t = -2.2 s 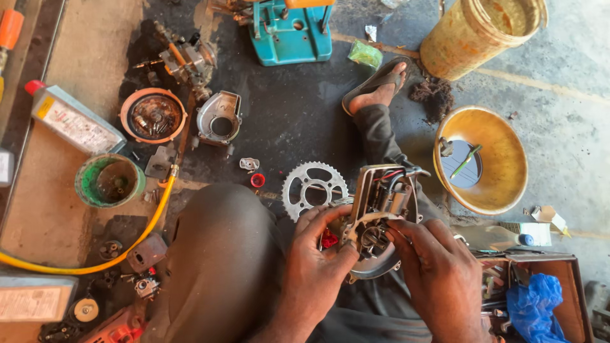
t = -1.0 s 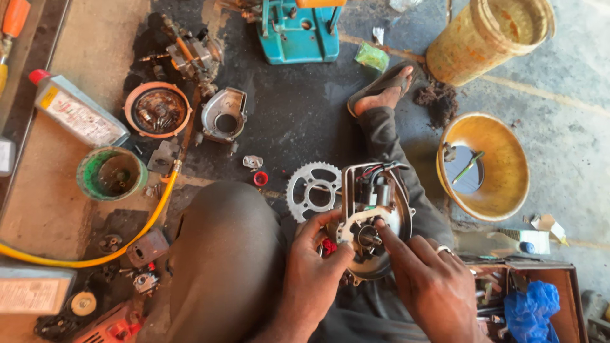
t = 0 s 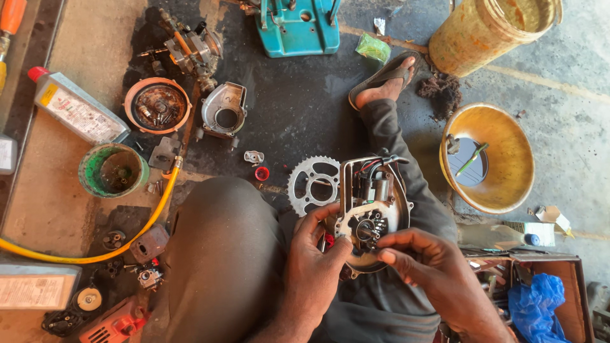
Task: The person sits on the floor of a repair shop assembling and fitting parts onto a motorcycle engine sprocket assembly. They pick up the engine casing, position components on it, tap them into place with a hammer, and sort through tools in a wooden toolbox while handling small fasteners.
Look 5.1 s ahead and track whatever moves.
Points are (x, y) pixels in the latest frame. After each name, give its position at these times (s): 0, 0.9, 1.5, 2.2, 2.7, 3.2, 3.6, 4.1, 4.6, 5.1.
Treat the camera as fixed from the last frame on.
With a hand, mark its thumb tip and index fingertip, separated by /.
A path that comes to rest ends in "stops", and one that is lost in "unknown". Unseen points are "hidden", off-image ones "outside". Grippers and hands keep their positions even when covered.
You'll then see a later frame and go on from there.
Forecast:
metal engine casing with ignition coil: (372, 216) (371, 213) (370, 212) (367, 224) (379, 249) (395, 261) (389, 242) (383, 235) (388, 239) (387, 240)
left hand: (346, 239)/(341, 209) (347, 238)/(339, 209) (345, 237)/(338, 208) (342, 246)/(338, 217) (354, 259)/(353, 234) (372, 271)/(369, 244) (368, 267)/(359, 240) (360, 267)/(352, 233) stops
right hand: (387, 256)/(380, 247) (373, 256)/(366, 247) (370, 252)/(375, 244) (360, 256)/(376, 257) (417, 276)/(406, 266) (420, 271)/(425, 261) (377, 262)/(386, 261) (367, 256)/(378, 260) (372, 264)/(391, 240) (373, 260)/(394, 236)

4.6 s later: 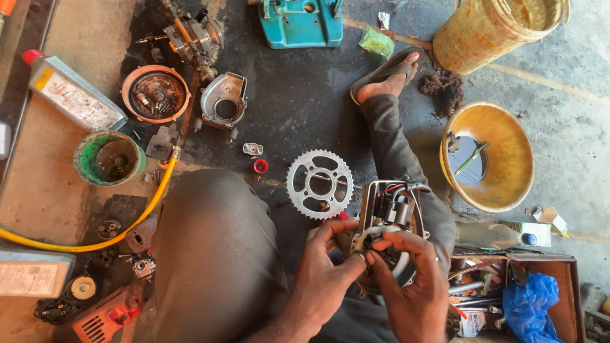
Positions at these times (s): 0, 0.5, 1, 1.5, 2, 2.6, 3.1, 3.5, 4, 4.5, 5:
metal engine casing with ignition coil: (389, 232) (388, 234) (386, 232) (385, 231) (376, 234) (242, 205) (264, 174) (291, 173) (327, 172) (324, 169) (347, 167)
blue plastic bag: (531, 307) (531, 307) (531, 307) (531, 307) (531, 307) (531, 307) (531, 307) (531, 307) outside outside outside
left hand: (365, 259)/(355, 227) (364, 261)/(357, 229) (362, 262)/(357, 229) (358, 260)/(356, 228) (350, 247)/(347, 219) (231, 216)/(236, 202) (254, 185)/(254, 171) unknown
right hand: (372, 257)/(392, 234) (374, 253)/(396, 229) (373, 255)/(376, 240) (371, 255)/(376, 239) (442, 241)/(448, 231) (404, 307)/(396, 296) (383, 284)/(400, 263) (456, 287)/(445, 285) outside outside (521, 318)/(514, 317)

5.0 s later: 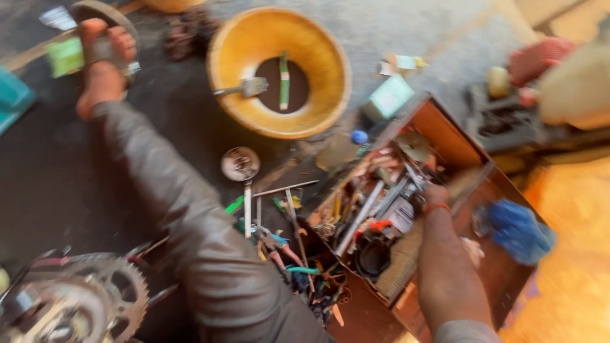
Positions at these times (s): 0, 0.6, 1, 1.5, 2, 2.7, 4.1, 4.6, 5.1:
metal engine casing with ignition coil: (52, 307) (60, 313) (43, 322) (69, 308) (71, 318) (28, 342) outside outside outside
green-handled screwdriver: hidden (448, 168) (411, 193) (353, 214) (303, 261) outside outside outside outside
left hand: (61, 12)/(86, 1) (64, 15)/(84, 1) (61, 80)/(71, 64) (68, 341)/(62, 327) (68, 338)/(55, 331) outside outside outside outside
right hand: (424, 181)/(421, 183) (453, 172)/(453, 163) (428, 201)/(416, 196) (374, 222)/(364, 216) (316, 267)/(308, 243) outside outside/(33, 335) outside outside

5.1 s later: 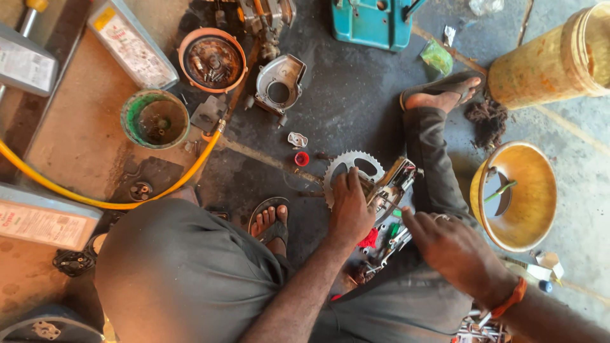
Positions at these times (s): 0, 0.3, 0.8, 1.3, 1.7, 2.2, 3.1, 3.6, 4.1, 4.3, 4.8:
green-handled screwdriver: (401, 212) (405, 210) (413, 217) (428, 228) (422, 211) (429, 216) (423, 221) (417, 211) (416, 208) (420, 210) (425, 218)
left hand: (385, 193)/(355, 153) (388, 192)/(359, 151) (392, 190)/(363, 149) (391, 190)/(364, 147) (389, 187)/(380, 159) stops
right hand: (427, 240)/(407, 209) (414, 211)/(406, 204) (420, 253)/(428, 204) (421, 236)/(426, 191) (434, 225)/(433, 180) (428, 212)/(436, 179) (420, 226)/(424, 180) (423, 231)/(425, 186) (427, 224)/(432, 184) (428, 205)/(424, 191) (429, 219)/(437, 181)

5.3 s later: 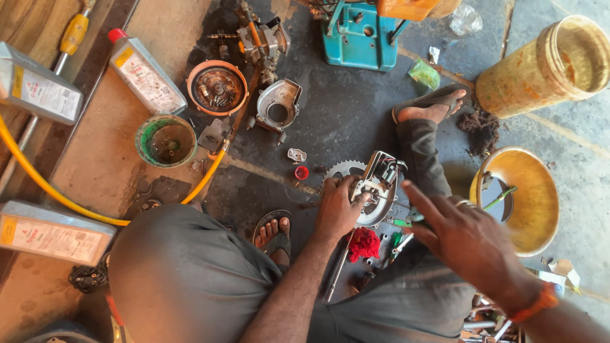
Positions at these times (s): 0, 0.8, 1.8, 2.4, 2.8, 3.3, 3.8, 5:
green-handled screwdriver: (410, 211) (404, 206) (407, 214) (412, 218) (407, 210) (410, 216) (400, 208) (412, 223)
right hand: (414, 216)/(424, 175) (411, 211)/(415, 180) (409, 220)/(412, 199) (422, 200)/(418, 185) (409, 213)/(421, 224) (410, 201)/(415, 217) (408, 217)/(417, 213) (405, 229)/(412, 193)

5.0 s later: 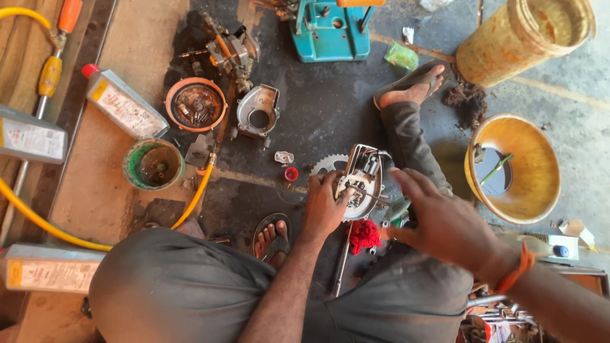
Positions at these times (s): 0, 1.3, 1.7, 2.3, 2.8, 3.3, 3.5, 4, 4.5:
green-handled screwdriver: (395, 207) (382, 200) (383, 197) (389, 199) (381, 197) (373, 190) (377, 193) (386, 198) (374, 191)
left hand: (359, 183)/(346, 161) (360, 185)/(348, 163) (360, 184)/(347, 161) (359, 184)/(346, 162) (359, 185)/(345, 161) (358, 178)/(344, 158) (361, 181)/(355, 163) (356, 171)/(344, 162) (350, 172)/(336, 166)
right hand: (388, 213)/(390, 177) (390, 207)/(389, 169) (395, 198)/(395, 168) (382, 202)/(388, 171) (397, 215)/(380, 190) (367, 198)/(379, 180) (373, 201)/(373, 184) (385, 204)/(386, 192) (371, 197)/(373, 185)

